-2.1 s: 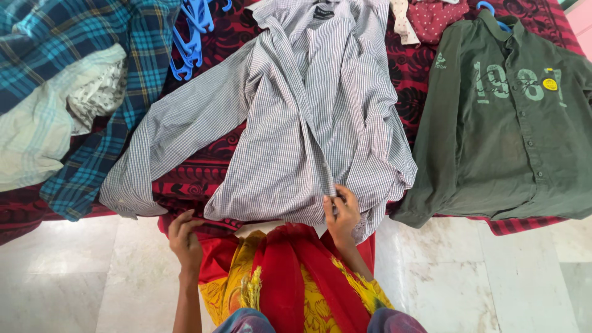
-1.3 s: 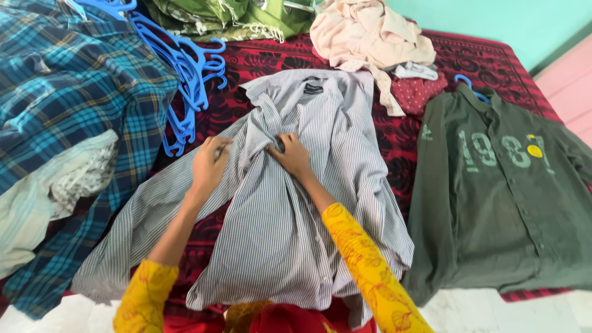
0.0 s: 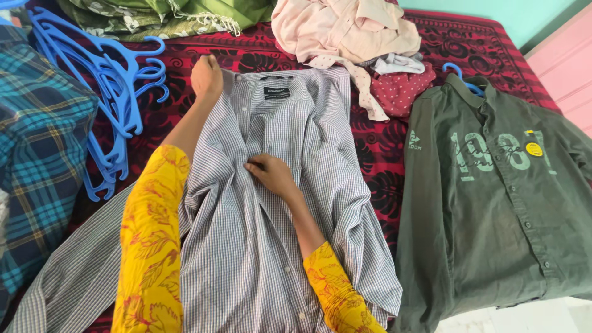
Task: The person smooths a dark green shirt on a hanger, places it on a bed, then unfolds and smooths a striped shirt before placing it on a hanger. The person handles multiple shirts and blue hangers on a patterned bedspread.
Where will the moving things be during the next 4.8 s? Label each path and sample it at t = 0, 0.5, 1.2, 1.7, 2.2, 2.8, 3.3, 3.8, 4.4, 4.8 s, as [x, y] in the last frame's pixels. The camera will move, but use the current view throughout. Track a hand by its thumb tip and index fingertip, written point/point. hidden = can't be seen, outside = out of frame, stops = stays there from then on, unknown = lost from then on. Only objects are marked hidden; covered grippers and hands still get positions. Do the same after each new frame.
grey and white striped shirt: [273, 203] [270, 205] [272, 203] [269, 205] [271, 189] [264, 192] [262, 195] [268, 215] [274, 206] [256, 220]
left hand: [213, 57]/[209, 60] [223, 90]/[215, 87] [202, 69]/[177, 52] [187, 52]/[176, 42] [229, 59]/[222, 56] [186, 161]/[175, 137] [82, 323]/[44, 316] outside outside outside
right hand: [248, 165]/[249, 161] [240, 172]/[251, 155] [249, 181]/[248, 163] [261, 183]/[260, 180] [265, 210]/[278, 203] [261, 199]/[266, 196] [265, 194]/[269, 192] [284, 328]/[308, 293] [301, 312]/outside outside

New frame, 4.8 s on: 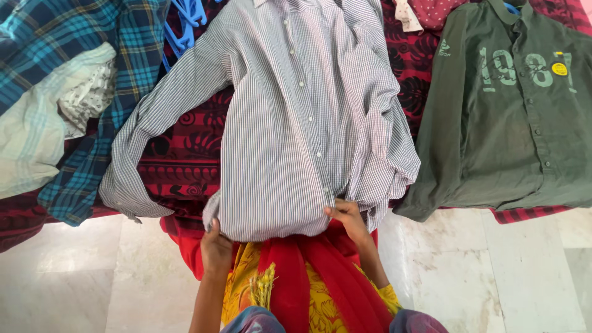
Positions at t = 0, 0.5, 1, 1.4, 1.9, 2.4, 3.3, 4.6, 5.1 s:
grey and white striped shirt: [303, 111] [303, 113] [307, 102] [304, 104] [304, 113] [304, 109] [319, 103] [317, 89] [317, 90]
left hand: [215, 220]/[222, 212] [209, 230]/[212, 228] [237, 227]/[213, 212] [241, 221]/[230, 214] [216, 230]/[218, 227] [211, 219]/[200, 210] [323, 87]/[303, 63] [328, 17]/[316, 1] [352, 19]/[345, 22]
right hand: [327, 209]/[322, 212] [315, 229]/[335, 227] [311, 217]/[331, 218] [308, 221]/[321, 223] [310, 227]/[330, 222] [324, 229]/[321, 219] [327, 82]/[344, 63] outside outside

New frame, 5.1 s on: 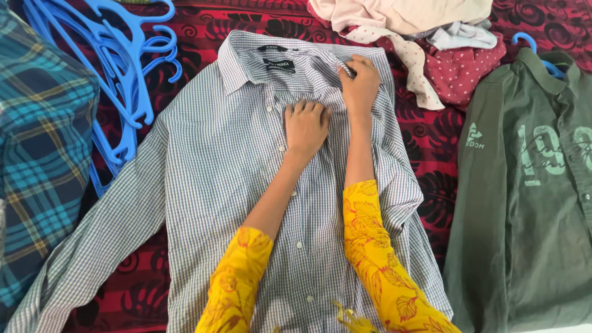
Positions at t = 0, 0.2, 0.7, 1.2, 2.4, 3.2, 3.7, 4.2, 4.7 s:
grey and white striped shirt: [294, 194] [293, 196] [294, 181] [293, 184] [290, 179] [287, 182] [287, 180] [294, 184] [300, 221]
left hand: [328, 111]/[320, 111] [326, 98]/[314, 95] [320, 83]/[315, 66] [327, 60]/[331, 60] [248, 59]/[232, 52] [270, 66]/[268, 62] [298, 68]/[300, 61] [309, 98]/[319, 87] [371, 267]/[364, 243]
right hand: [338, 69]/[347, 63] [349, 70]/[353, 66] [362, 51]/[367, 47] [369, 47]/[367, 40] [300, 90]/[298, 55] [287, 78]/[285, 71] [292, 89]/[299, 65] [309, 209]/[321, 187] [434, 308]/[426, 295]

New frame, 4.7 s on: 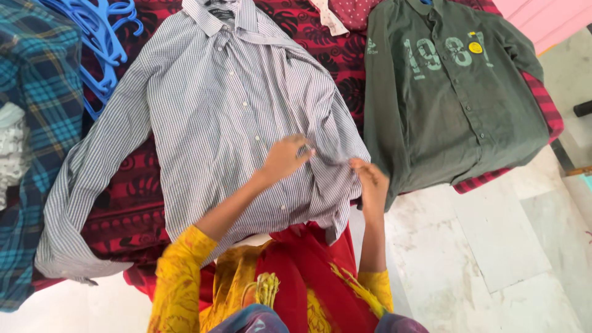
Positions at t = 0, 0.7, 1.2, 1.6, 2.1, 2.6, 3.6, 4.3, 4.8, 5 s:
grey and white striped shirt: [254, 125] [252, 136] [242, 140] [242, 133] [240, 136] stops
left hand: [313, 153]/[308, 141] [345, 180]/[334, 170] [291, 155]/[294, 151] [284, 157]/[283, 151] [303, 161]/[286, 150] [283, 160]/[278, 156] [278, 159]/[276, 157] [277, 162]/[273, 155] [284, 165]/[279, 155] [285, 169]/[270, 156]
right hand: [359, 169]/[354, 164] [350, 150]/[352, 148] [311, 172]/[309, 166] [322, 162]/[318, 155] [318, 153]/[318, 146] [364, 101]/[365, 100] [394, 124]/[397, 119] [341, 138]/[347, 130] [326, 200]/[331, 194] [295, 222]/[293, 214]

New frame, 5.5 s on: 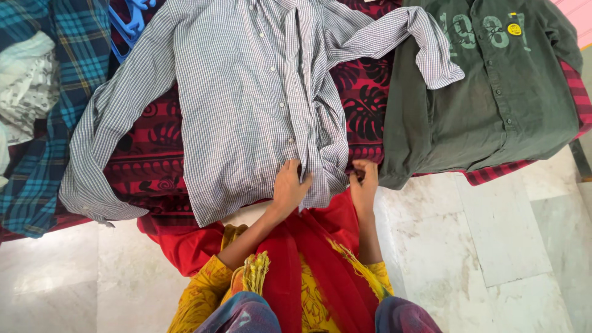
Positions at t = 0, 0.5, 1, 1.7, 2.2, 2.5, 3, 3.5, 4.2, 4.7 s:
grey and white striped shirt: [261, 100] [260, 101] [266, 103] [270, 103] [268, 103] [275, 104] [268, 100] [268, 100] [269, 92] [269, 94]
left hand: [311, 174]/[299, 164] [315, 193]/[305, 191] [308, 196]/[301, 197] [311, 204]/[313, 203] [308, 205]/[304, 208] [304, 207]/[293, 212] [290, 218]/[284, 220] [281, 96]/[280, 85] [291, 78]/[285, 78] [276, 78]/[270, 68]
right hand: [353, 173]/[356, 165] [345, 178]/[338, 176] [369, 185]/[368, 182] [371, 185]/[379, 180] [380, 193]/[382, 177] [389, 192]/[390, 182] [398, 200]/[402, 194] [298, 113]/[299, 109] [291, 102]/[295, 100] [284, 103]/[288, 102]

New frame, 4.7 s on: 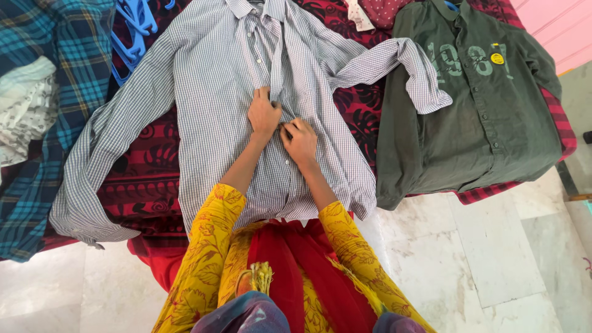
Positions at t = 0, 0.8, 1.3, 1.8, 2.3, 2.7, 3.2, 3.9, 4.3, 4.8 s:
grey and white striped shirt: [266, 118] [268, 108] [270, 105] [270, 108] [269, 117] [265, 112] [271, 115] [275, 115] [279, 106] [279, 110]
left hand: [273, 103]/[267, 93] [284, 39]/[281, 34] [264, 38]/[267, 17] [277, 56]/[274, 44] [281, 109]/[280, 94] [282, 108]/[280, 95] [282, 112]/[279, 97] [284, 117]/[282, 99] [304, 177]/[302, 152] [215, 218]/[177, 223]
right hand: [282, 127]/[286, 127] [282, 128]/[285, 127] [285, 125]/[288, 125] [284, 126]/[287, 126] [290, 135]/[288, 131] [389, 66]/[388, 70] [424, 24]/[433, 18] [370, 70]/[400, 63] [352, 145]/[367, 134] [355, 196]/[377, 192]

